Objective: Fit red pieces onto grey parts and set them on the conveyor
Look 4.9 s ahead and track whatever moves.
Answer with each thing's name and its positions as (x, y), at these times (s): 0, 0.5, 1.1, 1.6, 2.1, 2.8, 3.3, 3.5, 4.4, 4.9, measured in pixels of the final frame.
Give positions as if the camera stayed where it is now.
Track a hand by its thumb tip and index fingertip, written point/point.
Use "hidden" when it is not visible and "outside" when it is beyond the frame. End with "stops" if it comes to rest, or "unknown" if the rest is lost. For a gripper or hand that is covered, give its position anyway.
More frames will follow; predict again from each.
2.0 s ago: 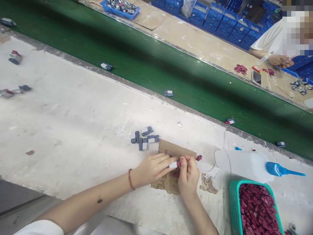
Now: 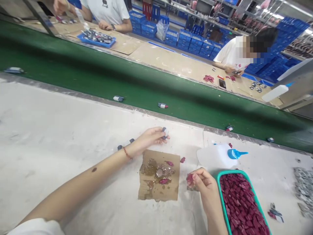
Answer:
grey part with white label: (164, 133) (143, 151) (139, 152) (145, 163) (146, 165) (150, 119) (159, 109) stops
grey part with white label: (118, 99) (118, 99) (118, 99) (118, 99) (118, 99) (118, 99) (172, 112) (175, 112) (130, 153) (136, 153)
small red piece: (190, 178) (157, 171) (162, 169) (162, 170) (157, 170) (151, 119) hidden hidden (217, 127) (217, 127)
small red piece: hidden hidden hidden hidden hidden hidden hidden (232, 192) (148, 169) (148, 166)
left hand: (168, 133)/(166, 136) (153, 154)/(153, 156) (149, 158)/(154, 156) (153, 169)/(159, 164) (154, 171)/(161, 168) (148, 121)/(147, 117) (170, 116)/(173, 113) (173, 115)/(174, 115) (152, 155)/(152, 154) (154, 161)/(157, 154)
right hand: (192, 172)/(190, 179) (160, 169)/(164, 181) (162, 166)/(164, 175) (166, 167)/(164, 168) (160, 169)/(158, 173) (227, 182)/(224, 181) (227, 183)/(224, 182) (230, 184)/(226, 183) (158, 168)/(155, 173) (159, 168)/(157, 174)

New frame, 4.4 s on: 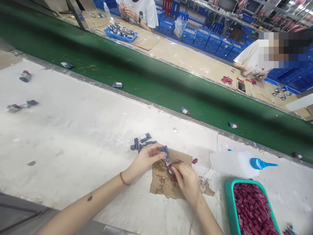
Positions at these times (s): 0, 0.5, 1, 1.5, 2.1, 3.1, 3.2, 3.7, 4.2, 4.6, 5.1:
grey part with white label: (165, 151) (166, 152) (172, 164) (173, 164) (177, 146) (191, 109) stops
grey part with white label: (117, 85) (117, 85) (117, 85) (117, 85) (117, 85) (167, 107) (170, 119) (167, 151) (166, 153) (163, 155) (162, 154)
small red piece: (172, 168) (173, 165) (180, 165) (178, 165) (184, 147) (193, 112) stops
small red piece: hidden hidden hidden hidden hidden hidden hidden hidden (237, 201) (192, 177) (171, 170)
left hand: (169, 154)/(167, 152) (170, 159)/(171, 153) (171, 172)/(173, 169) (172, 174)/(172, 169) (174, 151)/(176, 145) (162, 103)/(165, 104) (164, 112)/(167, 115) (169, 154)/(168, 153) (168, 155)/(165, 155) (166, 156)/(165, 153) (166, 159)/(166, 156)
right hand: (172, 167)/(168, 172) (174, 167)/(170, 172) (182, 165)/(176, 168) (177, 165)/(173, 172) (200, 173)/(193, 170) (243, 205)/(231, 199) (242, 204)/(232, 200) (242, 208)/(236, 208) (241, 201)/(231, 196) (194, 174)/(190, 174) (172, 164)/(172, 172)

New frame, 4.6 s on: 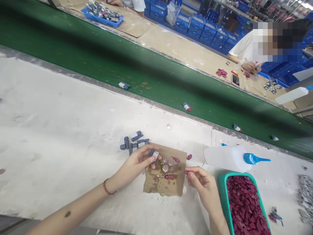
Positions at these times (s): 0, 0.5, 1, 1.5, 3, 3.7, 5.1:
grey part with white label: (154, 155) (155, 154) (156, 157) (156, 167) (229, 120) stops
grey part with white label: (124, 86) (124, 86) (124, 86) (124, 86) (176, 106) (178, 124) (152, 150)
small red piece: (187, 172) (164, 165) (165, 163) (165, 169) (232, 118) stops
small red piece: hidden hidden hidden hidden hidden (243, 197) (163, 164)
left hand: (159, 155)/(158, 151) (159, 158)/(160, 154) (157, 160)/(161, 157) (157, 167)/(158, 165) (170, 107)/(172, 105) (173, 117)/(174, 122) (158, 150)/(161, 146)
right hand: (188, 171)/(184, 171) (166, 162)/(166, 170) (166, 162)/(168, 171) (169, 165)/(167, 169) (236, 195)/(227, 190) (236, 190)/(234, 192) (167, 165)/(170, 178)

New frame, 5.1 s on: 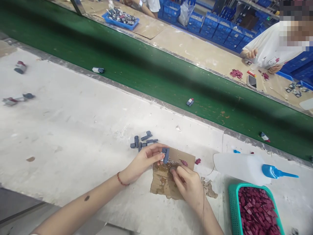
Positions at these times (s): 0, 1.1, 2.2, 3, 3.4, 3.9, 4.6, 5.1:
grey part with white label: (165, 155) (171, 168) (177, 175) (181, 118) (189, 104) stops
grey part with white label: (98, 70) (98, 70) (98, 70) (98, 70) (159, 97) (168, 102) (175, 158) (171, 159)
small red piece: (173, 169) (182, 172) (181, 171) (191, 119) (198, 104) stops
small red piece: hidden hidden hidden hidden hidden (256, 213) (173, 171) (173, 171)
left hand: (167, 154)/(169, 149) (171, 170)/(179, 160) (177, 176)/(182, 169) (176, 119)/(175, 114) (159, 98)/(159, 92) (167, 100)/(164, 103) (174, 156)/(171, 156) (172, 158)/(171, 155)
right hand: (175, 169)/(177, 183) (185, 163)/(188, 173) (167, 180)/(177, 155) (204, 194)/(200, 181) (250, 213)/(237, 200) (259, 212)/(245, 204) (175, 171)/(173, 178) (174, 171)/(171, 176)

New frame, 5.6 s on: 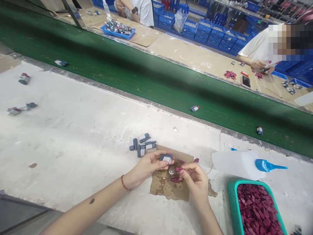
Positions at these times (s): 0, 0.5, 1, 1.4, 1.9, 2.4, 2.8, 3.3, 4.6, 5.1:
grey part with white label: (167, 159) (170, 167) (169, 169) (177, 119) (265, 128) stops
small red piece: (179, 170) (176, 171) (174, 171) (183, 120) (269, 131) stops
left hand: (170, 161)/(172, 155) (174, 172)/(177, 162) (176, 175)/(178, 167) (184, 125)/(185, 119) (166, 130)/(186, 127) (167, 151)/(174, 149) (165, 154)/(173, 155) (166, 153)/(173, 155) (168, 156)/(172, 159) (168, 158)/(171, 161)
right hand: (181, 169)/(180, 169) (179, 167)/(179, 172) (178, 170)/(176, 175) (202, 162)/(199, 161) (193, 169)/(189, 160) (181, 181)/(181, 176) (184, 182)/(179, 179) (182, 181)/(176, 181) (181, 175)/(175, 178) (182, 177)/(174, 176)

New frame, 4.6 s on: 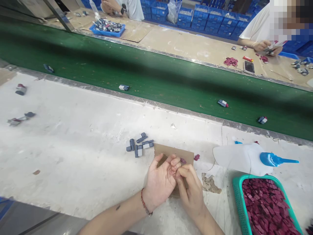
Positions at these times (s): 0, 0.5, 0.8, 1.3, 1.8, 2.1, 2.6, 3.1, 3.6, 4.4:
grey part with white label: (124, 87) (124, 87) (124, 87) (124, 87) (124, 87) (124, 87) (124, 87) (124, 87) (181, 103) (165, 154)
left hand: (166, 154)/(169, 158) (166, 156)/(168, 159) (166, 157)/(168, 158) (164, 156)/(166, 160) (165, 157)/(167, 160) (163, 156)/(164, 159) (159, 150)/(160, 150) (170, 114)/(173, 114) (181, 105)/(183, 105) (169, 160)/(166, 153)
right hand: (179, 174)/(172, 178) (179, 176)/(171, 175) (181, 177)/(173, 178) (179, 173)/(177, 176) (181, 176)/(174, 178) (183, 177)/(179, 181) (186, 164)/(190, 169) (198, 169)/(192, 174) (196, 166)/(188, 168) (254, 201)/(247, 197)

